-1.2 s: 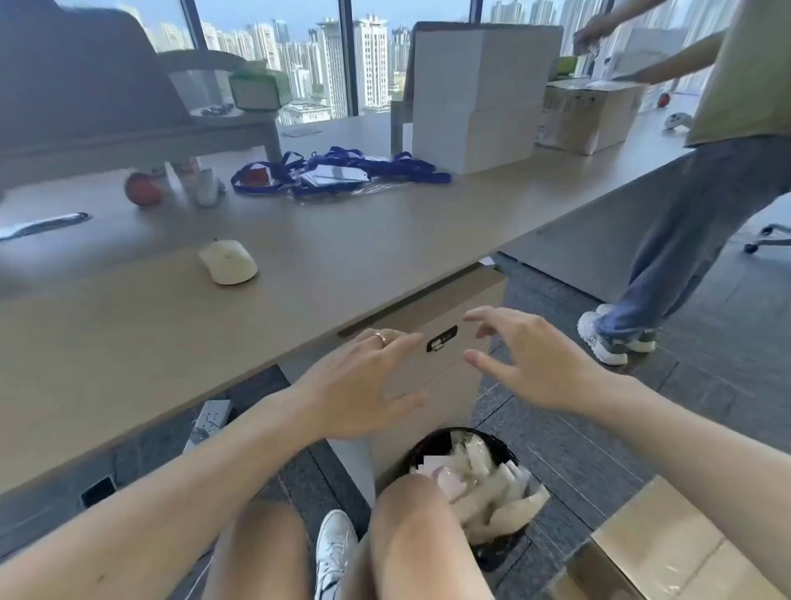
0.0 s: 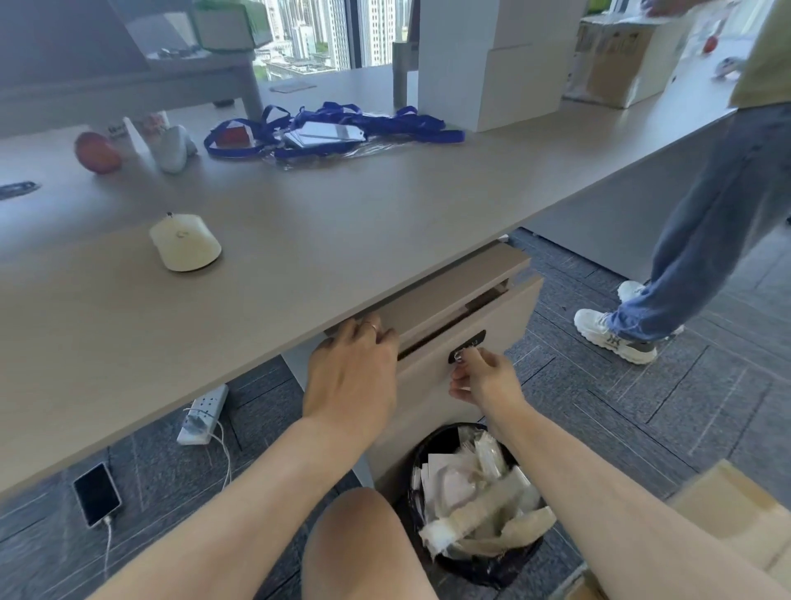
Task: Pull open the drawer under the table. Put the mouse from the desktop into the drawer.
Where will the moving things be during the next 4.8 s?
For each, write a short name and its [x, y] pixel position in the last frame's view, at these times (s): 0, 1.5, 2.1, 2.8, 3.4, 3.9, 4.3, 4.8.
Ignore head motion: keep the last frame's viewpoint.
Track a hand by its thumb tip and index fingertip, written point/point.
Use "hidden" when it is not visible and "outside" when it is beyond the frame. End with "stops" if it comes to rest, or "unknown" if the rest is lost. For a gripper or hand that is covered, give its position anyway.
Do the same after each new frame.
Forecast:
light wooden drawer with black lock: [447, 365] [547, 462] [550, 452] stops
cream white computer mouse: [185, 241] [185, 241] [185, 241] [148, 232] [150, 236] [323, 227] [518, 276] [545, 345]
left hand: [390, 356]/[392, 329] [412, 381]/[391, 336] [279, 290]/[269, 232] [32, 303]/[12, 261] [44, 295]/[26, 264] [231, 308]/[229, 258] [418, 350]/[418, 290] [443, 404]/[406, 313]
right hand: [464, 356]/[458, 362] [579, 452]/[565, 472] [488, 313]/[522, 324] [96, 245]/[116, 192] [145, 244]/[141, 220] [331, 246]/[318, 216] [514, 293]/[492, 258] [523, 357]/[503, 323]

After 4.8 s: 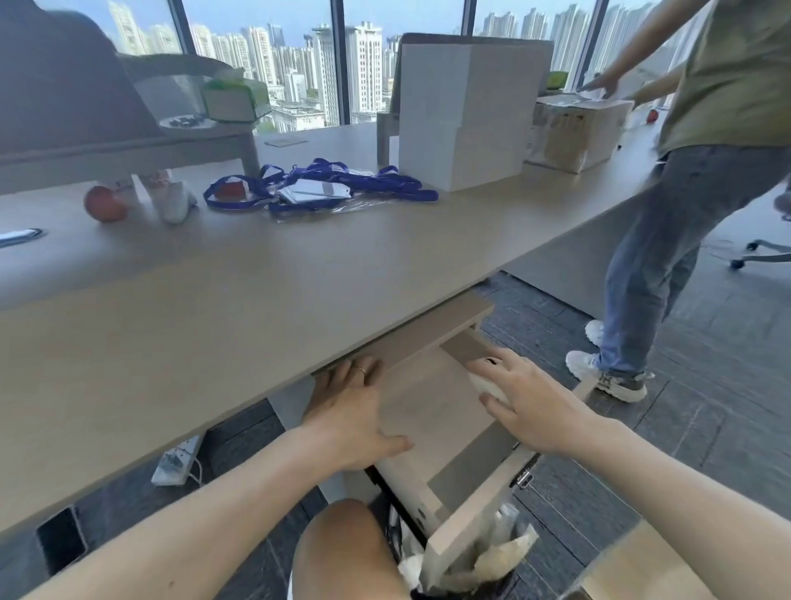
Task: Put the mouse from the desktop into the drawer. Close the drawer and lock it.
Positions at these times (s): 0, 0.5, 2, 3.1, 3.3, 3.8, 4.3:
light wooden drawer with black lock: [501, 489] [501, 489] [501, 489] [463, 436] [435, 416] [400, 382] [394, 384]
cream white computer mouse: [492, 387] [436, 398] [435, 402] [435, 402] [435, 402] hidden hidden
left hand: [414, 438]/[384, 356] [401, 440]/[385, 354] [404, 442]/[383, 351] [443, 450]/[386, 361] [422, 448]/[386, 360] [337, 412]/[383, 352] [341, 401]/[383, 347]
right hand: [483, 395]/[467, 365] [438, 417]/[417, 389] [507, 397]/[518, 348] [496, 398]/[500, 395] [470, 384]/[470, 378] [426, 365]/[421, 357] [419, 366]/[422, 358]

